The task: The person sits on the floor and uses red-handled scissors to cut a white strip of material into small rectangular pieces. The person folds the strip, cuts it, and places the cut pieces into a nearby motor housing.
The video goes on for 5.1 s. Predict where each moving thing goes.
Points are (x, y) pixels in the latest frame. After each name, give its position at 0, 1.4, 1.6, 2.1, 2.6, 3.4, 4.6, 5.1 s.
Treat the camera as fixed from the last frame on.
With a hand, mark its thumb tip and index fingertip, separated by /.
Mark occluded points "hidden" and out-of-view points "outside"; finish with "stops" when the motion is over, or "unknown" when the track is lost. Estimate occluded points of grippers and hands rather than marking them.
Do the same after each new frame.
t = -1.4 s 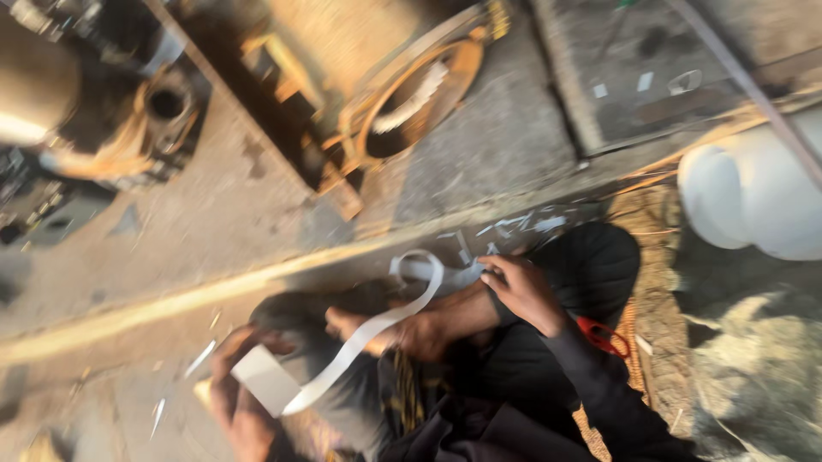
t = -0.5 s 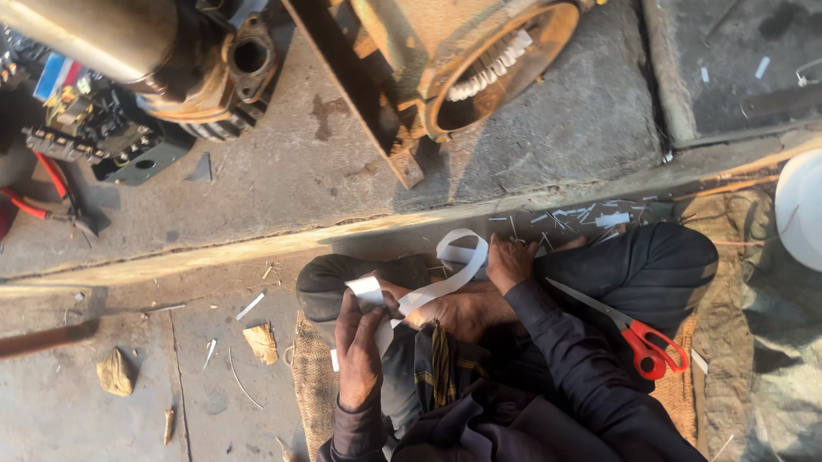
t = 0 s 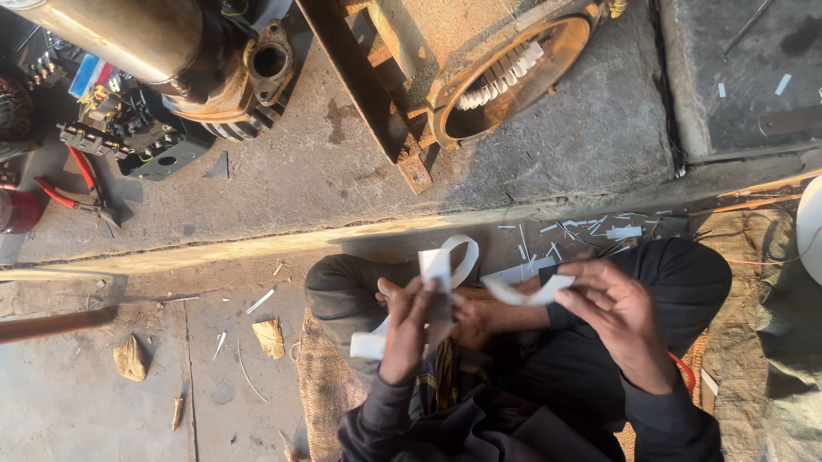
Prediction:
long curling white strip: (460, 250) (406, 301) (421, 286) (435, 269) (433, 270) (435, 268) (432, 268) (420, 246)
short rectangular white strip pieces: (527, 294) (496, 313) (495, 316) (494, 305) (496, 292) (498, 290) (493, 290) (455, 257)
left hand: (427, 286)/(450, 283) (499, 306)/(522, 312) (499, 307)/(527, 307) (495, 296)/(522, 294) (496, 295)/(519, 299) (495, 293)/(518, 304) (493, 292)/(515, 297) (443, 244)/(471, 247)
right hand: (562, 297)/(562, 272) (523, 285)/(528, 258) (520, 284)/(526, 258) (513, 288)/(519, 257) (513, 285)/(515, 259) (516, 284)/(516, 261) (511, 286)/(519, 251) (477, 308)/(473, 277)

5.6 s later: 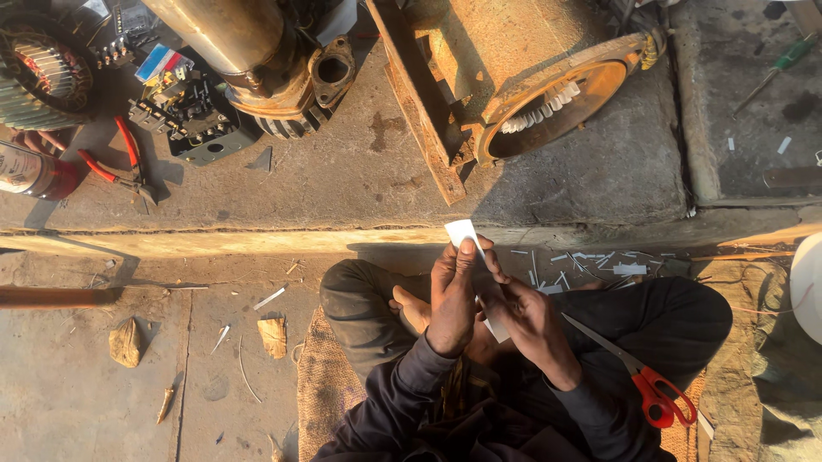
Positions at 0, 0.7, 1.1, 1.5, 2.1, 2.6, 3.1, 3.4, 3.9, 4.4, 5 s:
red-handled scissors: (641, 375) (641, 375) (641, 375) (641, 375) (645, 379) (586, 373) (549, 368) (550, 368) (571, 361) (539, 353) (552, 359)
long curling white strip: (495, 329) (483, 292) (483, 274) (496, 262) (500, 262) (511, 255) (500, 254) (505, 251) stops
short rectangular white strip pieces: (475, 267) (481, 265) (508, 289) (508, 280) (504, 289) (509, 287) (418, 308) (417, 308) (496, 291) (419, 308) (498, 287)
left hand: (465, 243)/(490, 247) (448, 255)/(423, 224) (512, 308)/(517, 297) (481, 284)/(479, 275) (490, 288)/(488, 280) (499, 291)/(499, 277) (496, 295)/(495, 275) (495, 292)/(493, 275) (487, 282)/(486, 265) (496, 293)/(495, 274) (491, 285)/(491, 269)
right hand: (489, 299)/(483, 281) (519, 307)/(509, 313) (524, 320)/(525, 310) (626, 334)/(638, 318) (646, 419)/(646, 367) (609, 405)/(589, 359) (576, 394)/(553, 355) (583, 399)/(554, 358) (586, 395)/(553, 357) (551, 399)/(526, 348) (590, 404)/(547, 366)

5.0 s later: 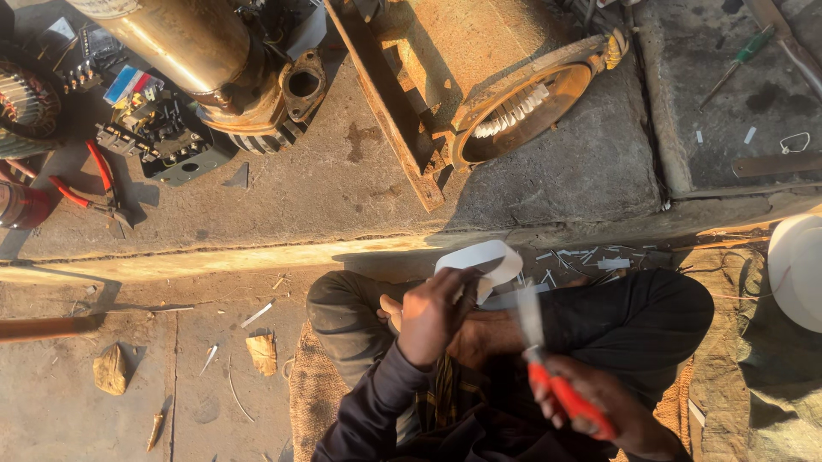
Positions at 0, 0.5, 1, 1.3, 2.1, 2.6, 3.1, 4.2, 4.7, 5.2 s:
red-handled scissors: (536, 359) (535, 356) (520, 349) (520, 347) (520, 346) (518, 346) (519, 349) (626, 358) (610, 353) (610, 353)
long curling white strip: (488, 252) (494, 259) (472, 268) (470, 266) (465, 264) (460, 265) (458, 266) (453, 289) (453, 289) (488, 278)
short rectangular white strip pieces: (483, 289) (489, 286) (490, 297) (492, 298) (490, 297) (491, 301) (493, 301) (455, 278) (433, 294) (409, 299)
left hand: (476, 288)/(476, 272) (476, 282)/(478, 270) (484, 295)/(486, 283) (487, 297)/(486, 283) (485, 293)/(486, 280) (485, 295)/(485, 284) (488, 299)/(495, 285) (450, 276)/(449, 264) (416, 265)/(407, 270) (401, 269)/(395, 258)
right hand: (580, 399)/(538, 363) (569, 376)/(535, 354) (552, 383)/(526, 342) (551, 379)/(526, 344) (540, 388)/(528, 344) (538, 388)/(527, 344) (538, 389)/(529, 344) (638, 392)/(644, 363) (489, 313)/(492, 291) (551, 281)/(557, 259)

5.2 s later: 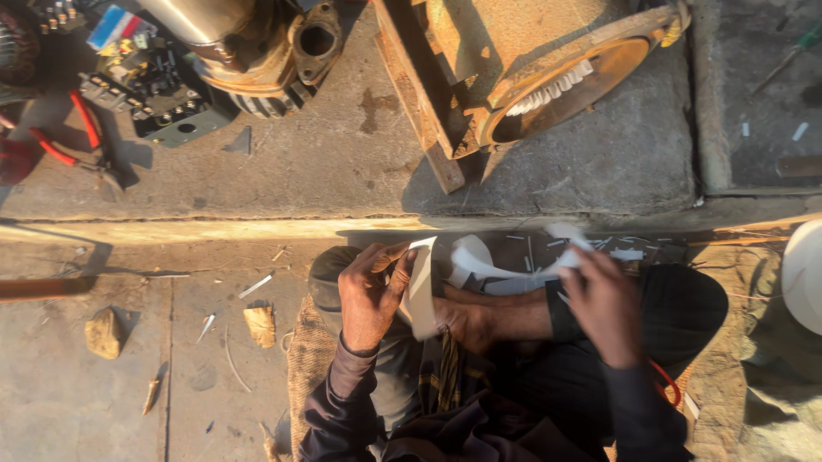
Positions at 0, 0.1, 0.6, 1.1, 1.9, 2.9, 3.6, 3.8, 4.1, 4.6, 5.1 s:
long curling white strip: (514, 275) (552, 297) (517, 261) (537, 269) (525, 258) (508, 323) (517, 292) (523, 306) (519, 308) (518, 317) (517, 315)
short rectangular white strip pieces: (421, 287) (440, 291) (511, 321) (509, 320) (513, 308) (517, 303) (522, 320) (512, 314) stops
left hand: (415, 255)/(408, 242) (425, 257)/(420, 243) (489, 284)/(492, 276) (490, 283)/(489, 279) (484, 283)/(481, 281) (498, 278)/(498, 270) (503, 283)/(514, 265) (514, 270)/(534, 273) (517, 273)/(535, 270) (521, 275)/(544, 265) (521, 276)/(545, 268)
right hand: (567, 273)/(574, 251) (643, 284)/(649, 268) (524, 306)/(523, 283) (528, 311)/(525, 281) outside (517, 305)/(508, 301) (518, 307)/(513, 294) (508, 315)/(502, 296) (511, 310)/(517, 276) (515, 318)/(499, 329) (518, 318)/(510, 331)

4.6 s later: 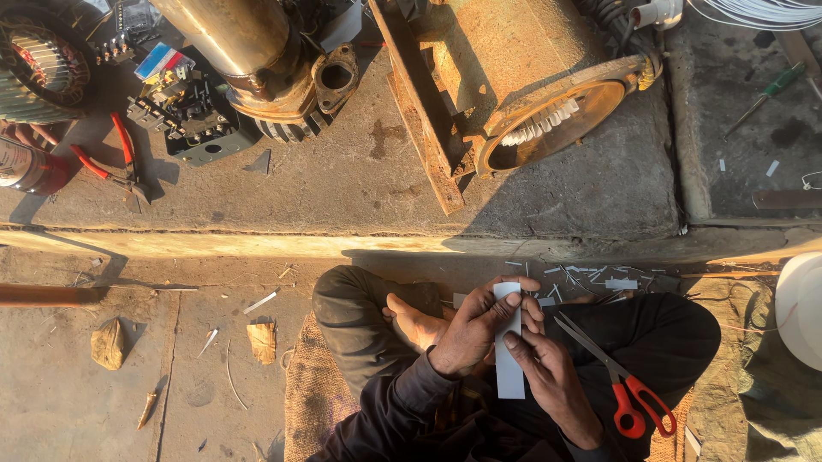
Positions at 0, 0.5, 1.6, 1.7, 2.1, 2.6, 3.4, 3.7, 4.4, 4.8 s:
long curling white strip: (507, 321) (508, 321) (509, 324) (509, 324) (508, 329) (513, 313) (508, 292) (535, 303) (530, 274) (541, 277)
short rectangular white strip pieces: (509, 340) (510, 340) (509, 340) (509, 340) (508, 339) (491, 313) (466, 293) (459, 288) (491, 291) (502, 291)
left hand: (516, 296)/(538, 287) (516, 297)/(539, 290) (516, 293)/(537, 294) (516, 293)/(537, 294) (511, 289)/(534, 290) (478, 258)/(497, 253) (523, 350)/(540, 310) (517, 335)/(522, 318) (481, 285)/(482, 282) (492, 288)/(494, 280)
right hand: (511, 341)/(497, 354) (515, 343)/(508, 356) (515, 341)/(513, 359) (515, 341)/(514, 361) (510, 345)/(501, 330) (501, 346)/(482, 348) (520, 344)/(522, 354) (522, 345)/(531, 362) (632, 396)/(647, 380) (631, 418)/(657, 379)

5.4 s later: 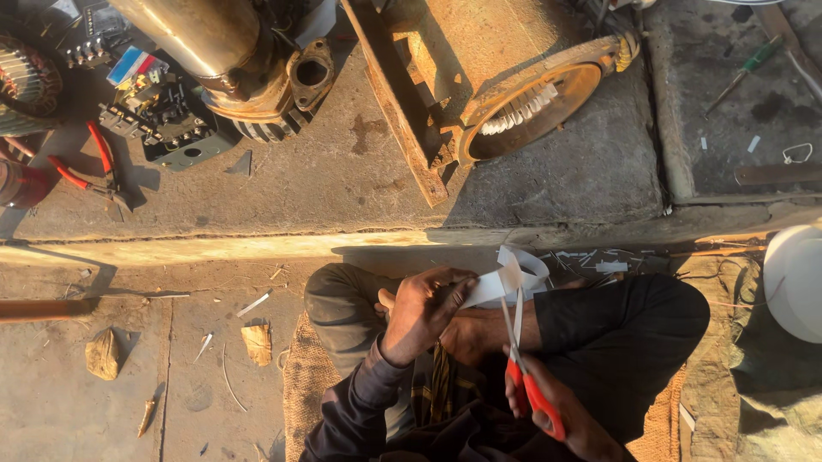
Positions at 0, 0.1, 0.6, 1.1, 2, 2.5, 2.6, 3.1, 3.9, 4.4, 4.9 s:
red-handled scissors: (516, 359) (515, 349) (513, 341) (513, 341) (513, 345) (517, 347) (519, 347) (509, 347) (518, 336) (644, 356) (639, 360)
long curling white strip: (524, 267) (521, 266) (519, 267) (520, 264) (515, 263) (500, 265) stops
short rectangular white strip pieces: (484, 290) (487, 295) (487, 297) (486, 297) (486, 301) (486, 301) (485, 303) (483, 303) (484, 312) (477, 292) (467, 308)
left hand: (470, 285)/(474, 276) (474, 291)/(476, 282) (478, 298)/(478, 287) (478, 297)/(478, 286) (477, 300)/(479, 286) (476, 301)/(478, 289) (474, 301)/(477, 290) (473, 300)/(478, 289) (475, 307)/(478, 300) (470, 285)/(473, 277) (478, 292)/(479, 281)
right hand: (542, 405)/(508, 353) (536, 393)/(506, 340) (540, 366)/(510, 333) (538, 368)/(509, 336) (523, 386)/(515, 339) (532, 385)/(513, 340) (536, 384)/(513, 340) (534, 384)/(500, 341) (532, 378)/(511, 331) (634, 385)/(645, 350) (541, 313)/(548, 288)

